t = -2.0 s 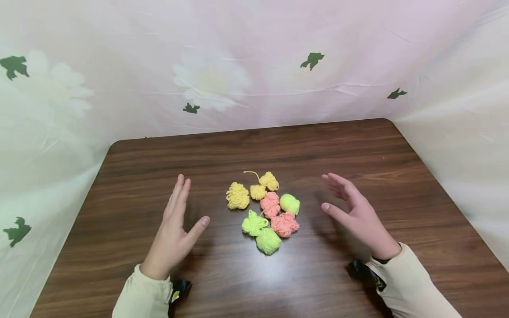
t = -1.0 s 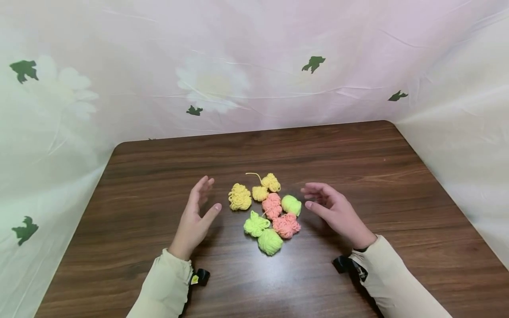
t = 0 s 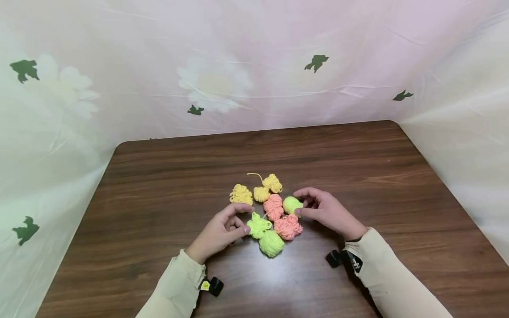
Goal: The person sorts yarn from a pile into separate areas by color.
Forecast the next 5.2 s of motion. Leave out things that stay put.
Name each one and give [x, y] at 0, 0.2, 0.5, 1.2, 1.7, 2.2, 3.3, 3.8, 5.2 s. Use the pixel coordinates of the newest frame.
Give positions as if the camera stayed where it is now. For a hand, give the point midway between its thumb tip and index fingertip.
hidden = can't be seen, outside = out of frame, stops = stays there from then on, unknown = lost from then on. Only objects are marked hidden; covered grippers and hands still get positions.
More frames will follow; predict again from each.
small smooth green yarn ball: [292, 206] [293, 206] [293, 207] [294, 207] [300, 199] [303, 195] [310, 189] [315, 185] [322, 178]
left hand: [255, 221] [260, 222] [265, 227] stops
right hand: [298, 206] [298, 208] [298, 209] [299, 210] [306, 200] [310, 195] [317, 191] [322, 186] [330, 178]

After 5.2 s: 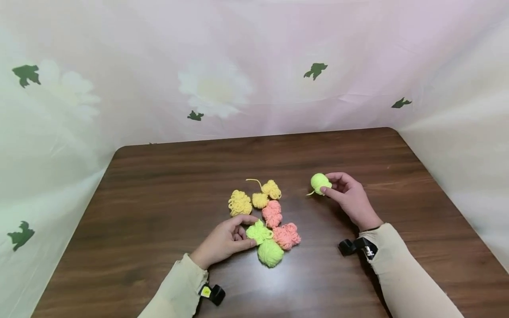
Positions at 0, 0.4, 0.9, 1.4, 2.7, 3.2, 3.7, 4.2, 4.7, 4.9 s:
small smooth green yarn ball: [321, 184] [326, 180] [333, 178] [339, 176] [351, 174] [351, 176] [346, 175] [347, 174] [358, 170] [363, 169]
right hand: [329, 184] [335, 181] [342, 178] [348, 177] [360, 174] [365, 175] [360, 174] [353, 174] [365, 170] [369, 168]

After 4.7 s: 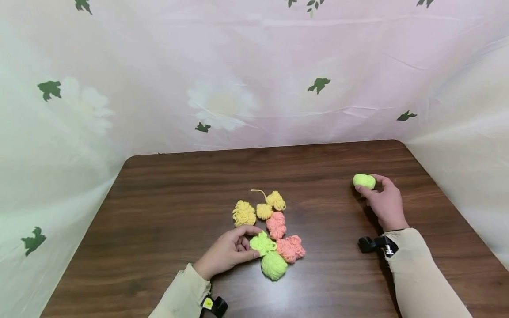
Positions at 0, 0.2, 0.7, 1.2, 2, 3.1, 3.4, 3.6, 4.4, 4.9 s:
right hand: [371, 181] [375, 180] [379, 180] [382, 177] [331, 194] [289, 239] [279, 252] [273, 261] [271, 277] [271, 278]

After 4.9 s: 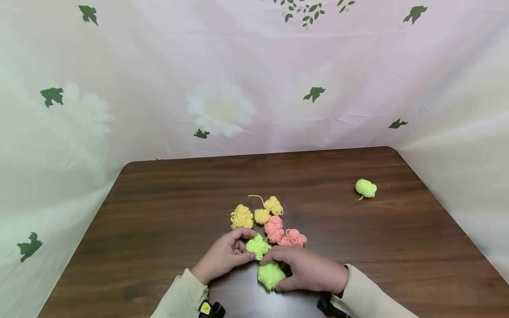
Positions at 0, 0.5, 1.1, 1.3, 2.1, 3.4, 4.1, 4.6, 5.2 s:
large round green yarn ball: [271, 275] [271, 267] [278, 250] [282, 242] [303, 222] [331, 202] [346, 203] [354, 203] [371, 198]
right hand: [270, 281] [271, 271] [277, 252] [283, 243] [302, 222] [335, 200] [349, 203] [359, 201] [375, 196]

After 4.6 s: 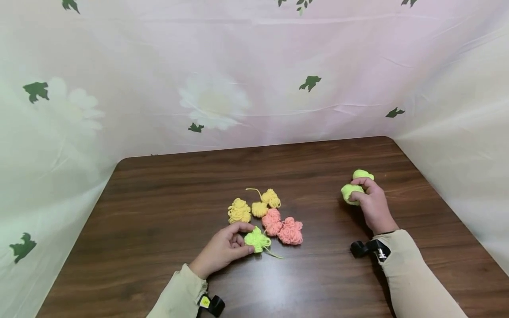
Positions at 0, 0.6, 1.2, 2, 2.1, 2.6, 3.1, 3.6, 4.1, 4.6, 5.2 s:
large round green yarn ball: [352, 194] [369, 189] [367, 184] stops
right hand: [356, 192] [373, 187] [375, 181] [382, 177] [380, 177] [355, 181] [323, 195] [304, 206] [287, 225] [276, 236] [266, 251]

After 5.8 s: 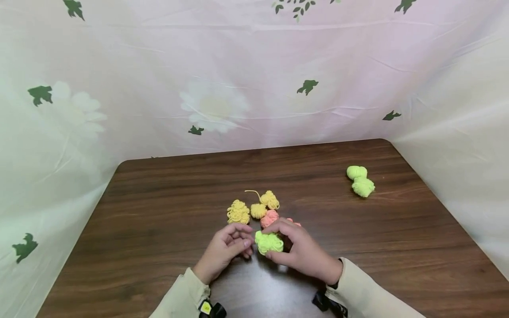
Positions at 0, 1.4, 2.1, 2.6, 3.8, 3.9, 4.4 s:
loose loopy green yarn bundle: [269, 243] [306, 203] [327, 199] [339, 199] [361, 197] [364, 196] [376, 196]
left hand: [253, 239] [237, 214] [238, 218] stops
right hand: [267, 248] [310, 202] [330, 194] [341, 194] [364, 192] [367, 192] [379, 190]

